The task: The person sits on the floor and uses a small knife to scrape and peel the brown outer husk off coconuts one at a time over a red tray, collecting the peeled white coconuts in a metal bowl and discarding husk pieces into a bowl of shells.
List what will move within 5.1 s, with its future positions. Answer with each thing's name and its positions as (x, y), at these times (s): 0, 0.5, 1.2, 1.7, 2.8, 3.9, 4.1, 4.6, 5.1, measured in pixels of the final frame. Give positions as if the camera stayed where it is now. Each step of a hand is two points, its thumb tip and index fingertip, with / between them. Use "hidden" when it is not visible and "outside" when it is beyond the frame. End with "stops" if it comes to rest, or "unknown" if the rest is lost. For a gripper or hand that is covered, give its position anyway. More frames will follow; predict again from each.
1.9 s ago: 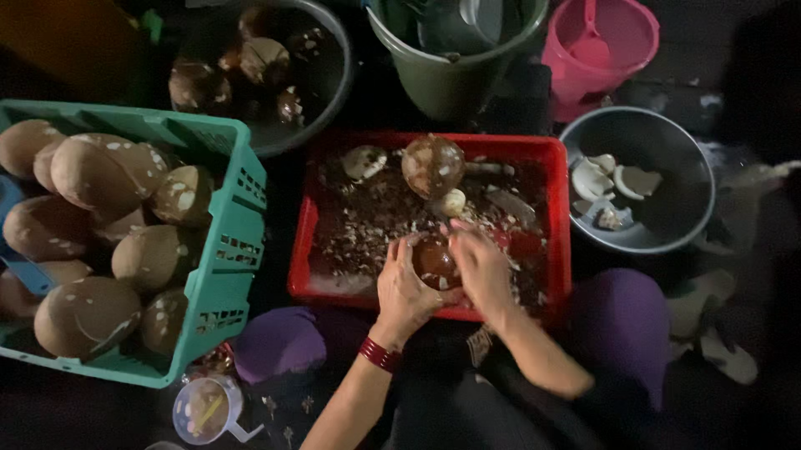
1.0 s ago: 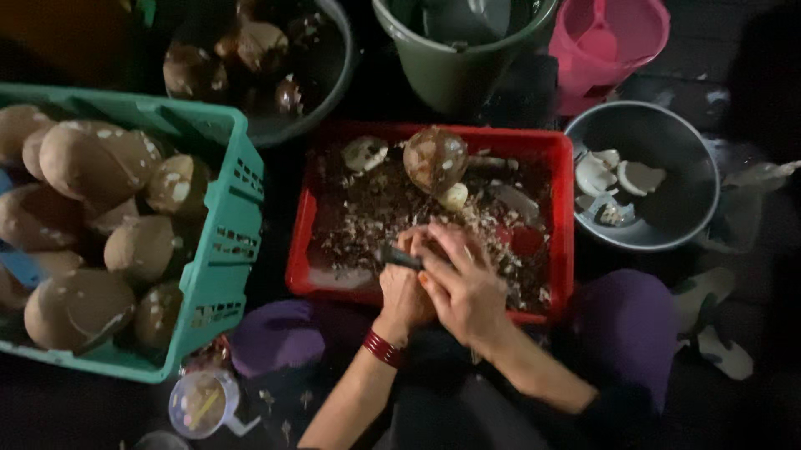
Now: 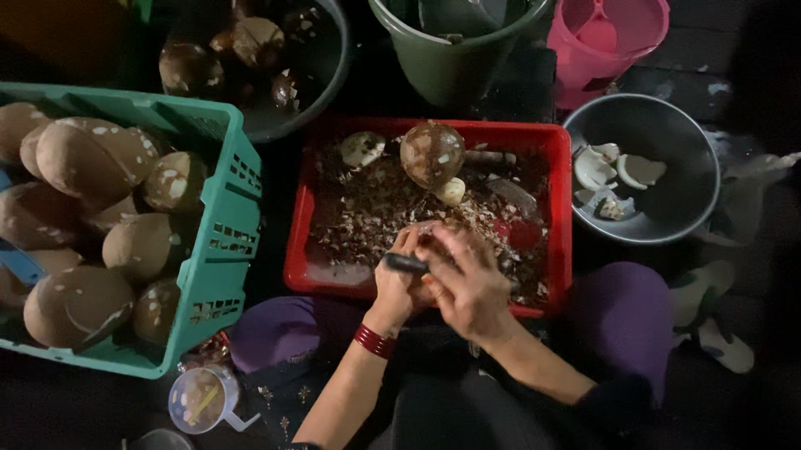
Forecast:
partly peeled coconut: (432, 256) (438, 254) (445, 245) (436, 250) (437, 248) (451, 251) (436, 245) (437, 244) (447, 246)
small dark knife: (413, 265) (444, 225) (458, 203) (426, 237) (424, 244) (447, 203) (422, 233) (419, 241) (445, 207)
left hand: (451, 263)/(432, 210) (462, 286)/(429, 229) (458, 282)/(437, 212) (451, 263)/(429, 213) (458, 246)/(440, 202) (460, 283)/(441, 222) (469, 263)/(459, 212) (465, 252)/(438, 202) (466, 270)/(433, 215)
right hand: (437, 266)/(438, 246) (450, 232)/(447, 223) (464, 216)/(453, 212) (436, 245)/(440, 235) (440, 250)/(442, 233) (451, 210)/(440, 208) (445, 255)/(448, 244) (447, 244)/(445, 229) (451, 218)/(454, 224)

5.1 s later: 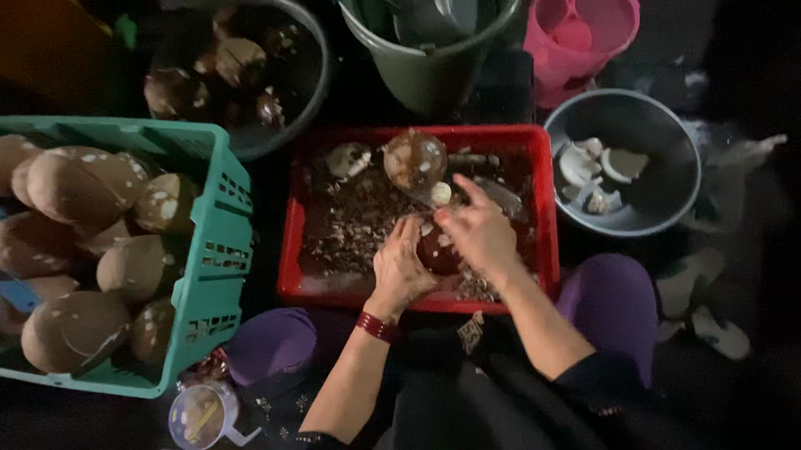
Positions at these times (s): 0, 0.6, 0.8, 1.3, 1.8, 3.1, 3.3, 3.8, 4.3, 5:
small dark knife: (432, 209) (449, 203) (413, 248) (416, 241) (447, 201) (453, 203) (414, 247) (438, 207) (438, 204) (408, 237)
left hand: (457, 269)/(421, 217) (458, 270)/(433, 213) (437, 237)/(430, 207) (458, 252)/(440, 212) (451, 272)/(438, 218) (462, 275)/(429, 211) (455, 253)/(431, 207) (462, 272)/(431, 217) (453, 269)/(424, 214) (454, 266)/(421, 211)
right hand: (439, 220)/(442, 226) (465, 200)/(453, 198) (430, 250)/(437, 254) (428, 238)/(427, 221) (454, 214)/(445, 211) (456, 218)/(453, 216) (437, 240)/(437, 225) (445, 221)/(442, 217) (444, 207)/(432, 209) (425, 244)/(432, 234)

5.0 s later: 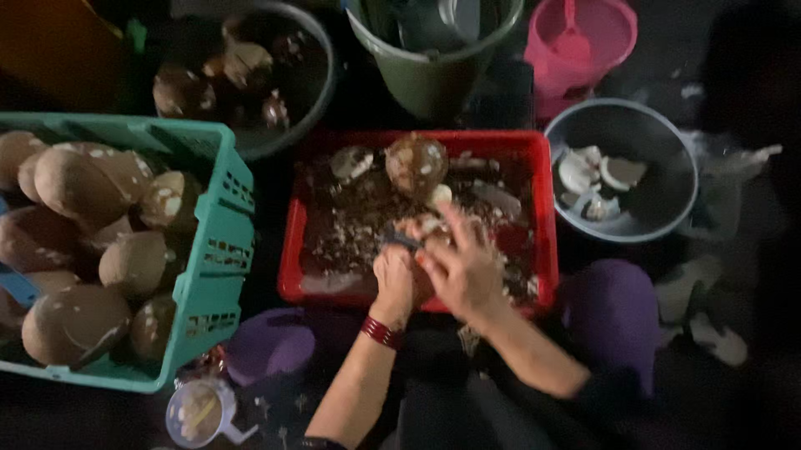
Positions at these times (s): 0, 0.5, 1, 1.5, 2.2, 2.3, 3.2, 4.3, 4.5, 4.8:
small dark knife: (409, 241) (420, 247) (425, 224) (445, 204) (433, 206) (440, 208) (438, 224) (458, 198) (427, 221) (429, 221)
left hand: (454, 271)/(423, 215) (455, 248)/(419, 201) (429, 244)/(420, 222) (449, 280)/(425, 220) (455, 282)/(412, 223) (447, 268)/(420, 221) (453, 266)/(426, 216) (463, 269)/(417, 211) (459, 259)/(415, 210) (415, 240)/(413, 213)
right hand: (425, 248)/(433, 238) (441, 240)/(445, 235) (438, 227)/(444, 233) (449, 217)/(443, 221) (441, 215)/(436, 218) (445, 217)/(439, 222) (448, 221)/(447, 217) (464, 210)/(452, 210) (444, 228)/(441, 221) (432, 234)/(436, 234)

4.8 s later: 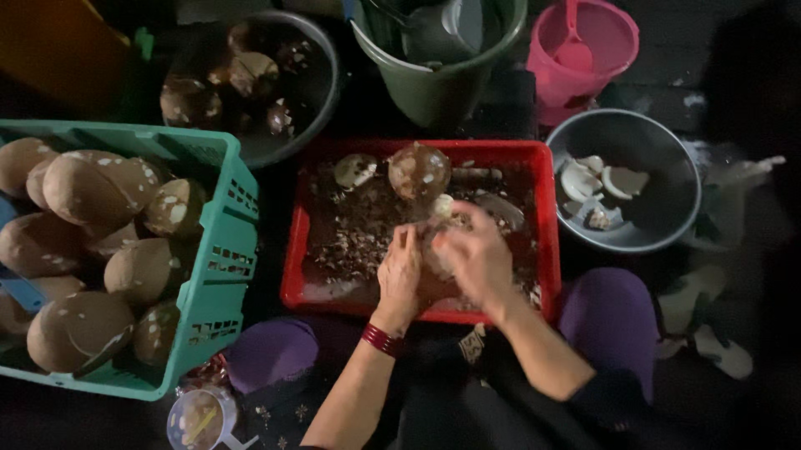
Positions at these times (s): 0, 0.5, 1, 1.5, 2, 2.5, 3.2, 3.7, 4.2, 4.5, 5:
small dark knife: (432, 229) (452, 212) (436, 215) (441, 211) (428, 224) (458, 207) (440, 212) (446, 216) (442, 222) (439, 228) (450, 212)
left hand: (418, 247)/(416, 221) (463, 291)/(410, 227) (459, 271)/(423, 225) (459, 291)/(413, 226) (460, 283)/(431, 223) (462, 288)/(430, 230) (444, 284)/(421, 235) (454, 283)/(440, 227) (465, 286)/(438, 229) (465, 280)/(434, 226) (467, 276)/(433, 212)
right hand: (435, 242)/(438, 241) (463, 224)/(452, 223) (444, 230)/(441, 235) (438, 222)/(424, 225) (435, 226)/(436, 230) (464, 229)/(459, 235) (438, 231)/(435, 238) (458, 214)/(448, 213) (449, 221)/(440, 216) (448, 244)/(452, 239) (462, 219)/(451, 221)

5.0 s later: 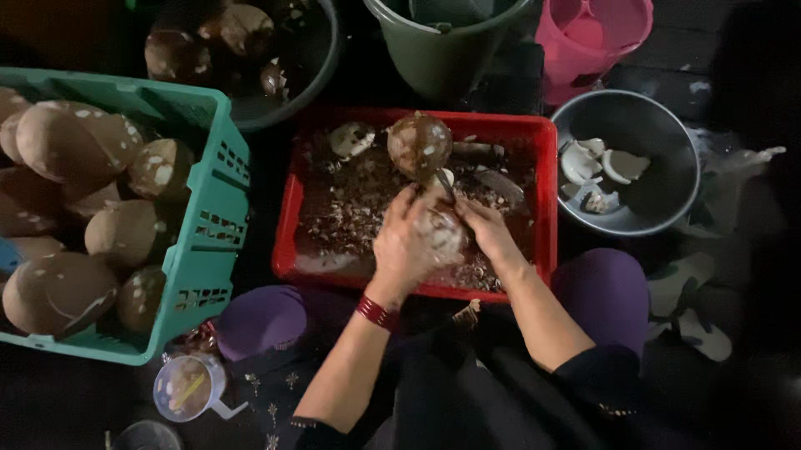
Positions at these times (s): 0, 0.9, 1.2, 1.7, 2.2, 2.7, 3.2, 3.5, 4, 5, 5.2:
partly peeled coconut: (438, 233) (435, 234) (433, 237) (429, 232) (421, 237) (426, 226) (420, 226) (429, 229) (425, 229) (423, 226) (436, 232)
small dark knife: (448, 189) (433, 198) (446, 192) (433, 193) (406, 215) (443, 196) (403, 217) (433, 187) (407, 220) (400, 219) (440, 186)
left hand: (463, 254)/(432, 187) (461, 262)/(433, 208) (460, 259)/(425, 199) (453, 258)/(421, 203) (449, 251)/(422, 194) (447, 245)/(406, 190) (446, 255)/(412, 198) (446, 248)/(419, 197) (445, 248)/(441, 215) (440, 242)/(431, 198) (440, 269)/(432, 204)
right hand: (460, 197)/(449, 199) (446, 218)/(442, 211) (452, 200)/(441, 207) (437, 213)/(431, 203) (432, 219)/(430, 213) (448, 205)/(443, 209) (426, 230)/(428, 220) (439, 199)/(434, 204) (428, 218)/(431, 210) (428, 225)/(432, 219) (448, 188)/(439, 186)

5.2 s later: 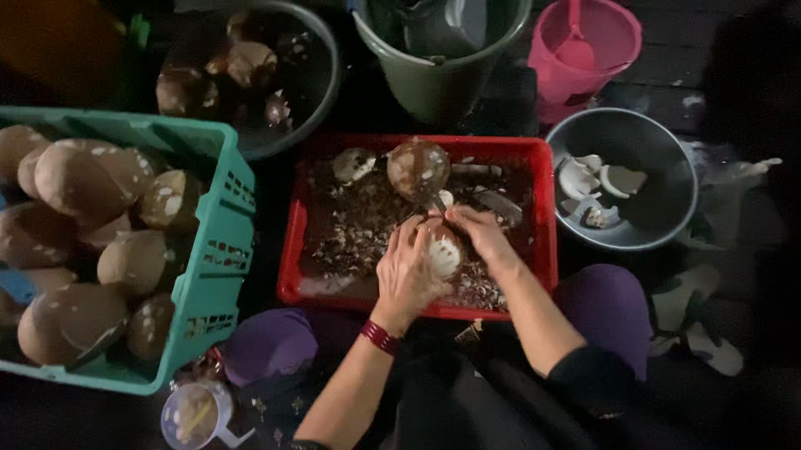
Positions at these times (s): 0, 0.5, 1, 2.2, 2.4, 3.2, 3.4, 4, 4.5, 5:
partly peeled coconut: (438, 252) (435, 247) (437, 249) (434, 250) (434, 245) stops
small dark knife: (441, 206) (436, 207) (443, 218) (429, 208) (450, 204) (434, 204) (450, 207) (434, 213) (400, 233) (465, 190)
left hand: (443, 288)/(433, 225) (459, 268)/(427, 219) (431, 257)/(428, 211) (449, 265)/(427, 220) (442, 255)/(431, 208) (441, 279)/(420, 222) (434, 266)/(434, 216) (447, 254)/(417, 211) (448, 252)/(416, 204) (458, 272)/(421, 215)
right hand: (449, 208)/(440, 206) (437, 216)/(428, 221) (452, 209)/(444, 217) (435, 228)/(433, 227) (463, 201)/(453, 201) (439, 219)/(432, 224) (462, 207)/(454, 206) (439, 224)/(438, 224) (425, 243)/(427, 225) (466, 217)/(455, 220)

